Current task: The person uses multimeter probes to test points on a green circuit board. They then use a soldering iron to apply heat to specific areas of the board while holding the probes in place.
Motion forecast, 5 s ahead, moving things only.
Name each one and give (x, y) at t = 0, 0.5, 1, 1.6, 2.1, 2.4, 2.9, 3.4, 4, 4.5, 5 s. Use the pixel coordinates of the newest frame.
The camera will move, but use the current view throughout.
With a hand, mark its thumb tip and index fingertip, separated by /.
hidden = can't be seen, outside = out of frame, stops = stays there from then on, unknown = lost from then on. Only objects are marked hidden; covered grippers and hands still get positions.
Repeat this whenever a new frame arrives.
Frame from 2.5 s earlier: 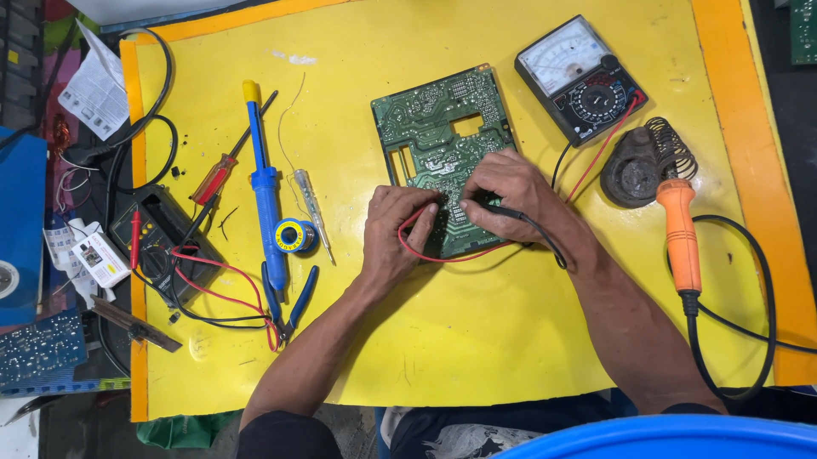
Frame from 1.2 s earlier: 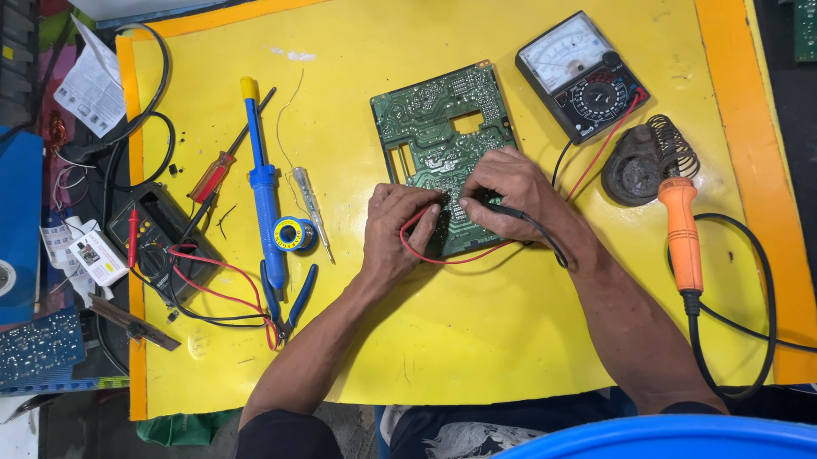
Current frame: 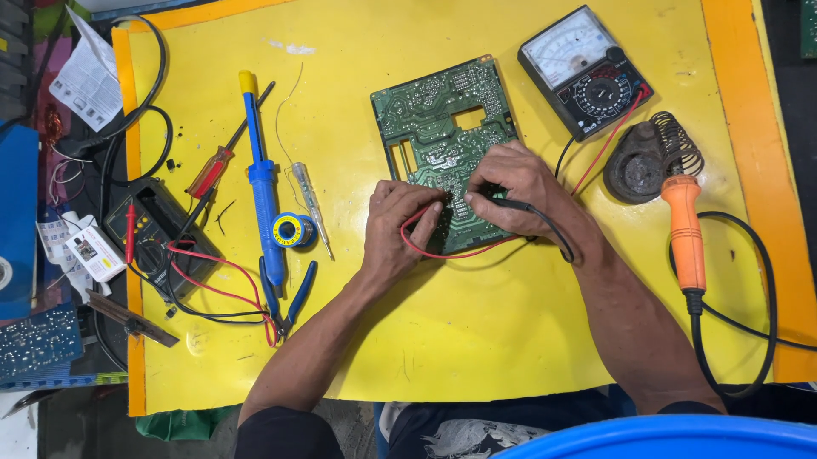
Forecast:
black multimeter probe: (506, 203) (515, 181) (521, 179) (509, 176) (507, 182) stops
left hand: (439, 205)/(443, 193) (431, 200)/(434, 187) (432, 202)/(435, 187) (430, 197)/(431, 181) (433, 198)/(434, 183) stops
right hand: (462, 196)/(474, 196) (475, 164)/(485, 165) (479, 156)/(484, 162) (475, 162)/(477, 146) (477, 175)/(478, 166) (476, 173)/(477, 165) (475, 172)/(476, 164) (475, 176)/(476, 170) (470, 179)/(472, 171) (474, 174)/(474, 164) (475, 172)/(475, 164)

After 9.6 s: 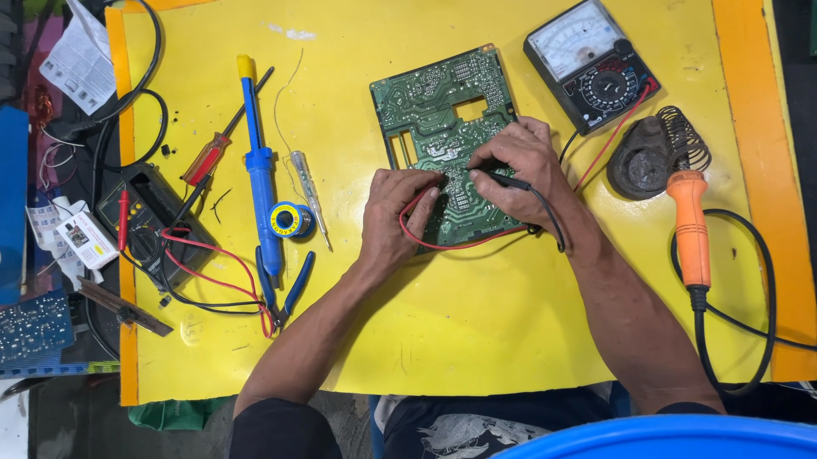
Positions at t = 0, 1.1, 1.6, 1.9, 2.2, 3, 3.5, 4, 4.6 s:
black multimeter probe: (508, 181) (507, 177) (508, 178) (508, 176) (511, 180) (510, 179) (503, 188) (506, 186) (528, 160)
right hand: (470, 174)/(470, 167) (469, 173)/(471, 163) (470, 172)/(471, 164) (472, 171)/(472, 164) (471, 175)/(472, 169) (471, 175)/(470, 168) (466, 183)/(465, 177) (467, 180)/(467, 175) (495, 149)/(493, 145)

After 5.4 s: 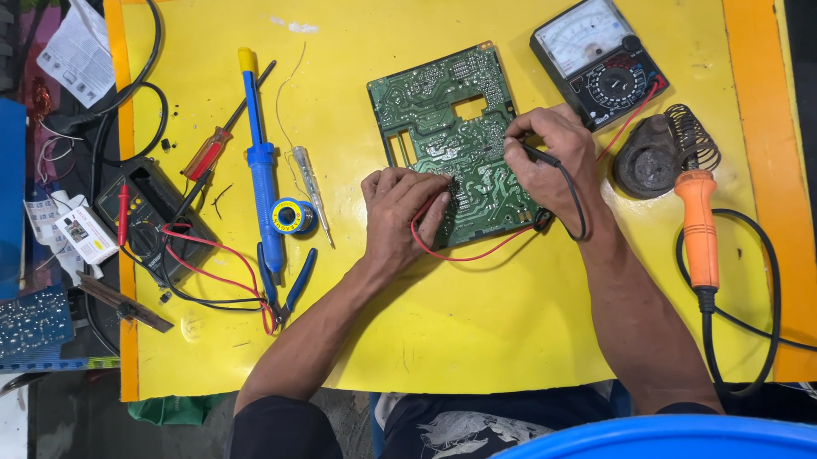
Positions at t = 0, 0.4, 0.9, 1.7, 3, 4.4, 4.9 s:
black multimeter probe: (540, 156) (539, 154) (540, 156) (543, 153) (539, 157) (522, 156) (518, 159)
right hand: (509, 141)/(511, 139) (507, 144)/(512, 140) (508, 145)/(511, 144) (507, 142)/(510, 146) (501, 150)/(506, 151) (490, 135)/(494, 131) (486, 145)/(486, 138)

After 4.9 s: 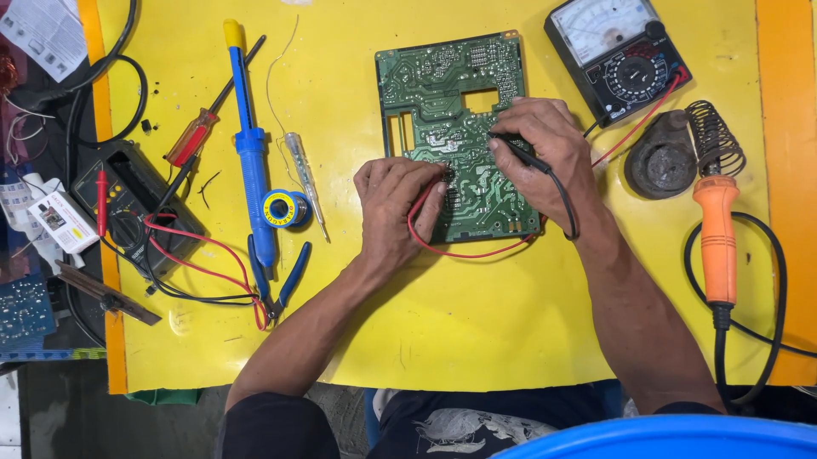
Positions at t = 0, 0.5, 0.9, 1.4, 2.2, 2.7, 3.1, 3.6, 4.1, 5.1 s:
red multimeter probe: (425, 195) (431, 194) (424, 188) (431, 217) (457, 191) (494, 242) (492, 232) (489, 231) stops
black multimeter probe: (527, 157) (525, 177) (454, 207) (481, 219) (490, 239) (524, 288) (523, 272) stops
orange soldering iron: (717, 235) (717, 235) (717, 235) (717, 235) outside (608, 106) (605, 119) (594, 128) stops
left hand: (443, 185)/(445, 169) (441, 189)/(435, 149) (429, 188)/(433, 161) (452, 203)/(453, 179) (458, 206)/(462, 193) (494, 271)/(499, 250) (488, 259)/(500, 238) stops
right hand: (493, 140)/(493, 132) (495, 154)/(492, 141) (473, 202)/(468, 185) (667, 287)/(700, 260) outside (563, 97)/(586, 81) (574, 105)/(581, 98) (562, 109)/(570, 115) (557, 112)/(568, 117) (564, 121)/(571, 114)

